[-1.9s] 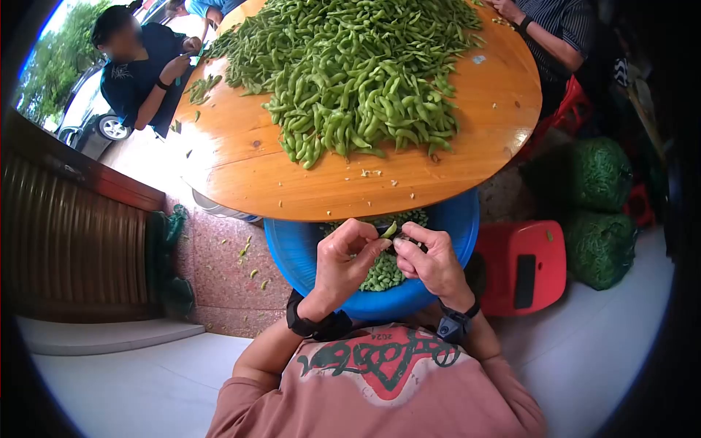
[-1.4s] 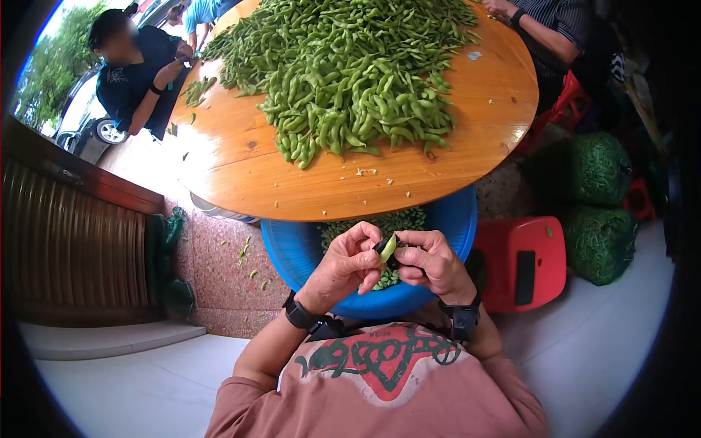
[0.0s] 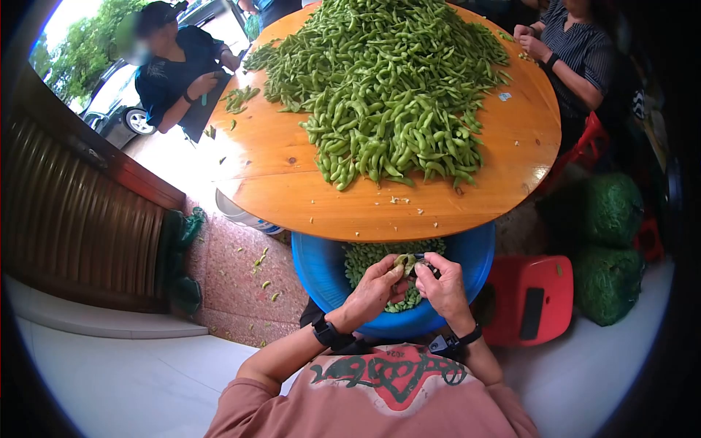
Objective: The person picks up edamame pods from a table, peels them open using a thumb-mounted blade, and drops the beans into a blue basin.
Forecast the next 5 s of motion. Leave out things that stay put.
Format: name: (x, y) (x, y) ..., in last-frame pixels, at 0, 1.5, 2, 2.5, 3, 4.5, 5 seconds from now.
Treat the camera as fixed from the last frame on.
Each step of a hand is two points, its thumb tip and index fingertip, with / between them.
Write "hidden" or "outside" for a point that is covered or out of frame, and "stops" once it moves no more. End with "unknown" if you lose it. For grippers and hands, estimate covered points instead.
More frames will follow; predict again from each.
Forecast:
small black peeling blade: (425, 262) (513, 275) (492, 271) (426, 259) (420, 269) (405, 264) (417, 263)
green edamame pod: (405, 263) (495, 273) hidden hidden hidden hidden hidden
green edamame pod: hidden hidden hidden (413, 254) (414, 273) (395, 265) (400, 260)
left hand: (403, 266)/(410, 266) (405, 277)/(415, 267) (372, 195)/(376, 186) (402, 270)/(400, 269) (405, 285)/(404, 287) (398, 272)/(406, 270) (399, 266)/(407, 265)
right hand: (416, 268)/(414, 269) (508, 277)/(506, 276) (489, 277)/(486, 271) (424, 263)/(416, 266) (420, 278)/(414, 282) (406, 273)/(405, 269) (412, 268)/(414, 261)

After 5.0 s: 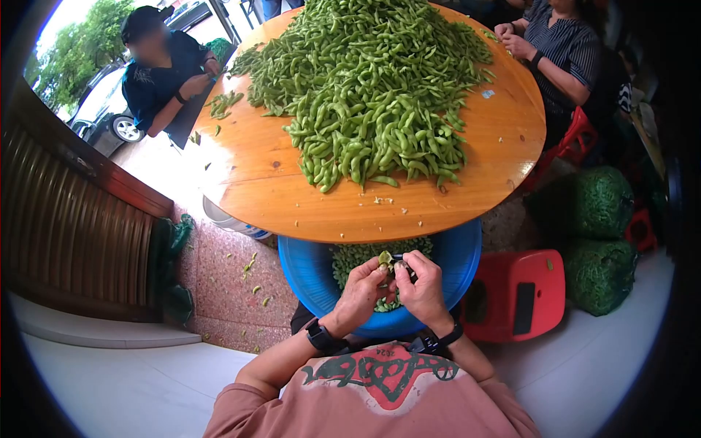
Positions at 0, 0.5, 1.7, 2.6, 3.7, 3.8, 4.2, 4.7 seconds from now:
small black peeling blade: (403, 262) (408, 261) (430, 235) (416, 265) (400, 268) (394, 268) (395, 267) (393, 260)
green edamame pod: (383, 180) (383, 180) (413, 228) (406, 264) (387, 262) stops
left hand: (385, 265)/(393, 264) (385, 266)/(394, 262) (404, 234)/(402, 241) (402, 263)/(400, 254) (386, 265)/(398, 267) (391, 279)/(390, 263) (389, 278)/(393, 266) (387, 265)/(401, 246)
right hand: (399, 267)/(400, 260) (400, 265)/(398, 264) (425, 241)/(415, 236) (408, 270)/(409, 268) (395, 269)/(396, 264) stops

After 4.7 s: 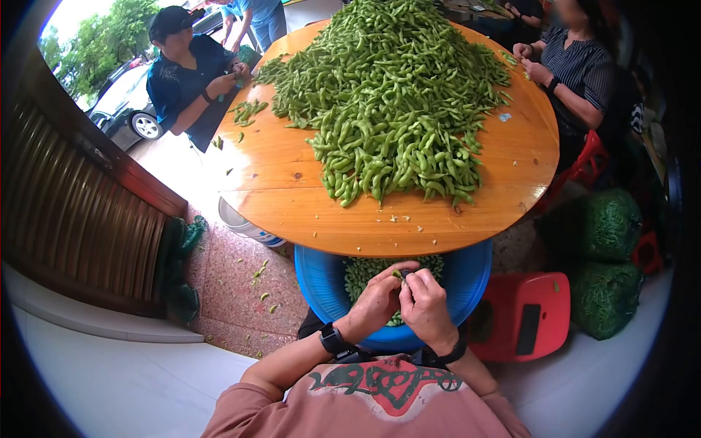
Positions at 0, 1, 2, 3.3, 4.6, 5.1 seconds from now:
small black peeling blade: (406, 275) (500, 290) (424, 261) (406, 271) (437, 276) (511, 294)
green edamame pod: hidden hidden (415, 259) (397, 273) (424, 276) hidden
green edamame pod: hidden hidden (371, 215) (371, 215) (371, 215) (381, 229)
left hand: (400, 280)/(415, 263) (366, 200)/(362, 191) (404, 264)/(402, 266) (406, 295)/(401, 284) (411, 296)/(415, 294) (366, 219)/(370, 209)
right hand: (406, 286)/(407, 281) (500, 288)/(502, 286) (423, 269)/(412, 262) (401, 290)/(403, 279) (436, 282)/(437, 278) (511, 296)/(511, 294)

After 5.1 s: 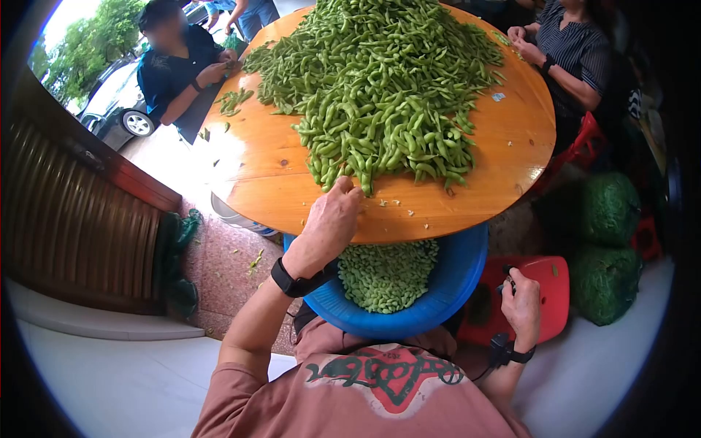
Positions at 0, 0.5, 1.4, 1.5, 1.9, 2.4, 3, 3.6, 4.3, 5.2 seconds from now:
small black peeling blade: (508, 280) (430, 257) (418, 277) (422, 273) (424, 273) (424, 277) (421, 270) (423, 264) (429, 258) (424, 271)
green edamame pod: (369, 215) (381, 231) (408, 291) (412, 281) (413, 279) (412, 284) (417, 274) (406, 271) (414, 264) (414, 275)
left hand: (353, 205)/(358, 194) (373, 236)/(373, 228) (402, 287)/(403, 290) (406, 283)/(406, 287) (406, 278)/(405, 282) (407, 284)/(409, 288) (413, 274)/(409, 284) (403, 271)/(413, 273) (405, 274)/(410, 279) (405, 280)/(402, 283)
right hand: (509, 282)/(509, 280) (427, 267)/(427, 260) (418, 289)/(414, 292) (418, 284)/(414, 285) (423, 280)/(422, 276) (425, 284)/(421, 284) (422, 278)/(419, 271) (421, 271)/(420, 264) (428, 267)/(424, 269) (423, 278)/(417, 278)

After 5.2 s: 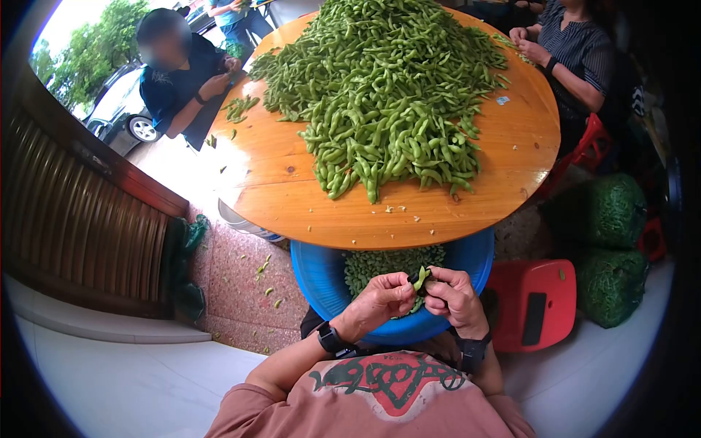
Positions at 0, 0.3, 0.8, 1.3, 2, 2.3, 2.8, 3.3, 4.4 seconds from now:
small black peeling blade: (429, 277) (431, 284) (424, 281) (472, 279) (462, 262) (430, 244) (429, 273) (426, 277) (416, 262)
green edamame pod: (419, 280) (415, 279) (408, 273) (457, 272) hidden hidden hidden hidden hidden
green edamame pod: hidden hidden hidden hidden hidden (414, 240) (420, 269) (413, 273) (406, 263)
left hand: (411, 285)/(408, 289) (417, 283)/(411, 290) (408, 278)/(406, 293) (399, 290)/(409, 282) (366, 204)/(362, 198) (404, 252)/(406, 254) (407, 278)/(407, 281) (414, 278)/(407, 271) (408, 269)/(414, 269)
right hand: (429, 284)/(422, 284) (421, 288)/(416, 289) (418, 282)/(419, 278) (466, 280)/(465, 279) (460, 267)/(458, 261) (427, 252)/(415, 247) (432, 272)/(422, 269) (424, 283)/(423, 279) (418, 273)/(418, 262)

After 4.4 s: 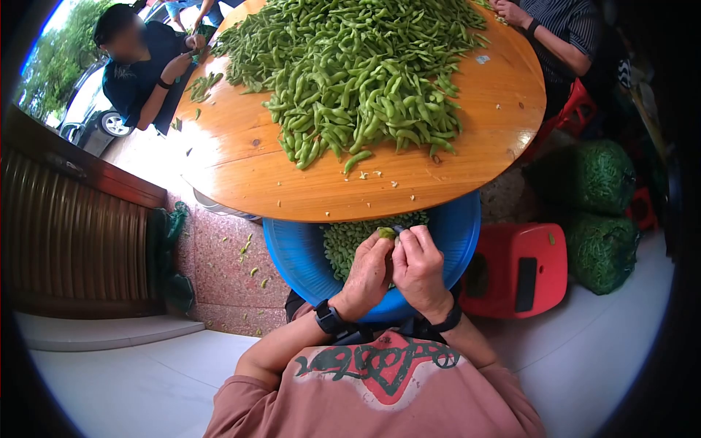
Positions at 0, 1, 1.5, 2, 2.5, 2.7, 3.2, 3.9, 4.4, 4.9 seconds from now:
small black peeling blade: (398, 232) (504, 250) (434, 220) (414, 232) (412, 245) (407, 244) (398, 244) (420, 238) (402, 253) (413, 242)
green edamame pod: (387, 233) (478, 253) hidden hidden hidden hidden hidden hidden hidden hidden
green edamame pod: (357, 161) (357, 161) (388, 190) (402, 228) (398, 238) (394, 239) (384, 244) (392, 249) (397, 267) hidden
left hand: (389, 239)/(396, 239) (376, 239)/(378, 225) (377, 199)/(373, 202) (388, 234)/(384, 239) (394, 252)/(383, 245) (386, 251)/(380, 249) (386, 252)/(393, 254) (393, 257)/(394, 252) (397, 264)/(388, 274) (368, 261)/(358, 263)
right hand: (400, 243)/(400, 232) (502, 252)/(502, 247) (431, 233)/(426, 231) (406, 238)/(397, 239) (401, 248)/(396, 247) (400, 250)/(399, 243) (396, 253)/(396, 245) (421, 248)/(420, 243) (407, 271)/(403, 268) (417, 250)/(412, 243)

